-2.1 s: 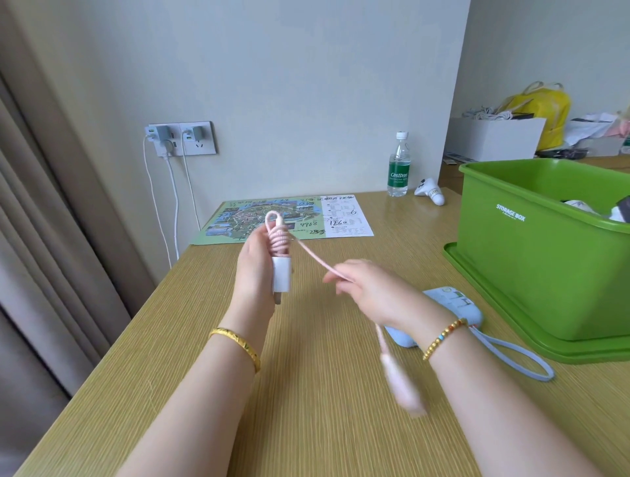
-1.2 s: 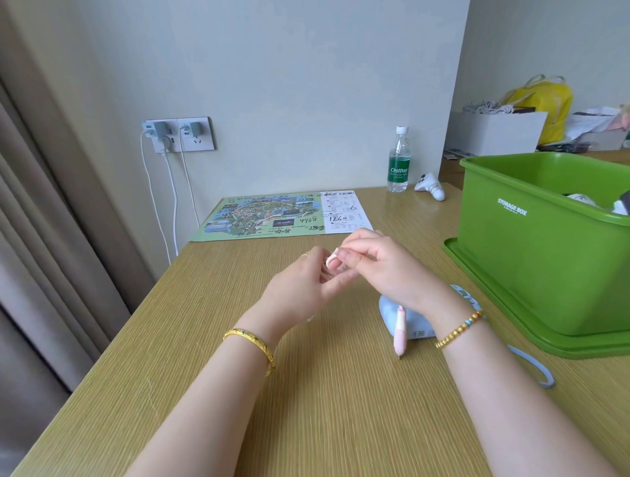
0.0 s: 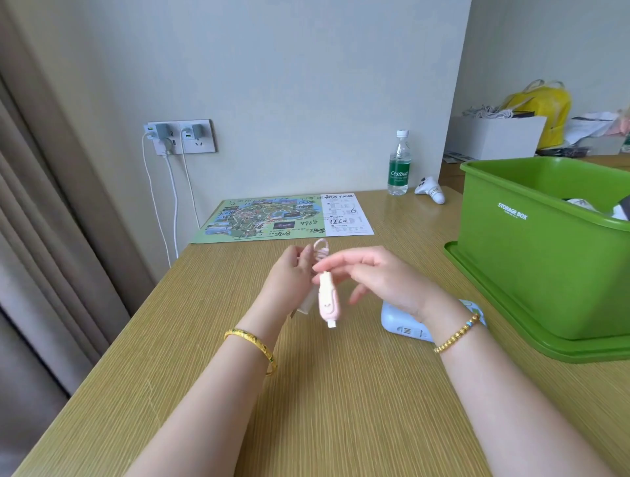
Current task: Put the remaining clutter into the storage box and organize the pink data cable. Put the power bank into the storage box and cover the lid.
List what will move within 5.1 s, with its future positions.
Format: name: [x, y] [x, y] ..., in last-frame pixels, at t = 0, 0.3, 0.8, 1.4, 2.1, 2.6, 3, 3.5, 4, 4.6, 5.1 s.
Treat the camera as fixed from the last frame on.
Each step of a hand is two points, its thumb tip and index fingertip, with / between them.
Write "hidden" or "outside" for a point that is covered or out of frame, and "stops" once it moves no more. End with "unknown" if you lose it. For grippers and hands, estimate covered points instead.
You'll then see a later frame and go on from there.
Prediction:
pink data cable with white charger: [321, 275] [328, 269] [330, 268] [333, 264] [319, 253] [458, 139] [566, 191] [551, 192] [537, 193] stops
light blue power bank: [421, 321] [421, 321] [421, 321] [421, 321] [421, 321] [421, 321] [509, 322] [464, 307] [465, 223] outside [366, 163]
green storage box: [551, 249] [551, 249] [551, 249] [551, 249] [551, 249] [551, 249] [551, 249] [551, 249] [551, 249] [551, 249] [549, 261]
left hand: [305, 243]/[308, 251] [319, 248]/[324, 258] [320, 248]/[322, 254] [325, 246]/[331, 244] [303, 241]/[294, 242] [381, 247]/[381, 238] [460, 348]/[449, 293] [426, 332]/[406, 281] [425, 251]/[415, 243] [518, 168]/[489, 164] [556, 177]/[491, 192]
right hand: [345, 272]/[313, 273] [329, 256]/[332, 266] [338, 257]/[341, 279] [351, 247]/[345, 263] [313, 274]/[319, 263] [461, 170]/[474, 162] [618, 199]/[624, 202] [528, 191]/[491, 185] [439, 243]/[425, 219] [616, 168]/[617, 154] outside

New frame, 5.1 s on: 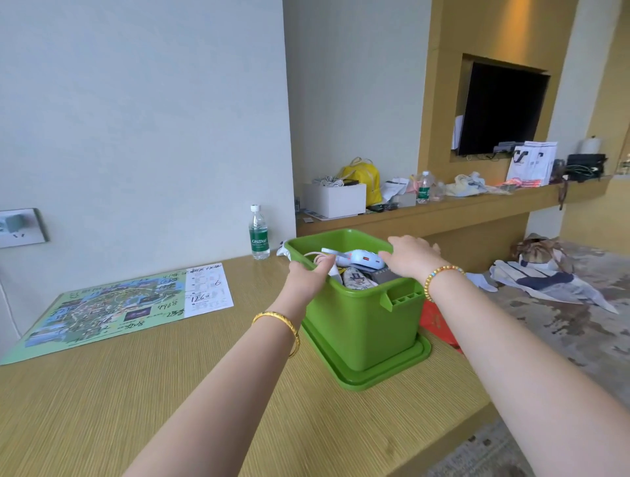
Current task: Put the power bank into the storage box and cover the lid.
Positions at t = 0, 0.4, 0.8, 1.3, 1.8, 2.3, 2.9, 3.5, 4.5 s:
green storage box: [356, 307] [359, 304] [321, 280] [182, 358] [166, 353] [181, 332] [175, 333] stops
green box lid: [366, 370] [366, 370] [366, 370] [366, 370] [366, 370] [361, 339] [326, 283] [119, 228] [163, 272]
left hand: [330, 255]/[303, 265] [330, 277]/[319, 254] [279, 250]/[278, 220] [124, 321]/[82, 288] [114, 285]/[137, 283] [192, 306]/[183, 307] [220, 281]/[217, 262] [58, 245]/[44, 230] [78, 297]/[97, 293]
right hand: [383, 251]/[391, 248] [419, 264]/[406, 258] [385, 235]/[379, 228] [235, 274]/[233, 275] [164, 340]/[181, 348] [301, 318]/[313, 310] [331, 290]/[322, 277] [238, 218]/[219, 207] [265, 251]/[272, 258]

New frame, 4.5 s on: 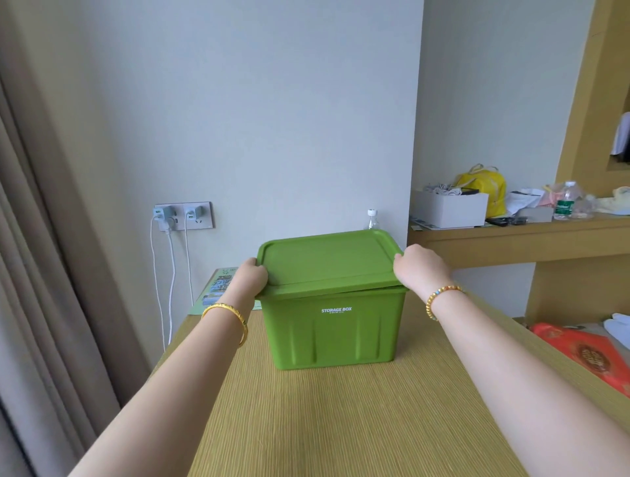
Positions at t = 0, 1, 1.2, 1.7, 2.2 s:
green storage box: [333, 315] [332, 318] [315, 288] [271, 258] [269, 264]
green box lid: [330, 262] [329, 272] [310, 246] [268, 225] [267, 234]
left hand: [256, 273]/[266, 272] [266, 284]/[248, 280] [251, 265]/[229, 260] [223, 241]/[209, 232] [221, 246]/[213, 238]
right hand: [405, 255]/[408, 262] [384, 273]/[382, 271] [369, 246]/[375, 245] [316, 231]/[318, 234] [314, 238]/[319, 242]

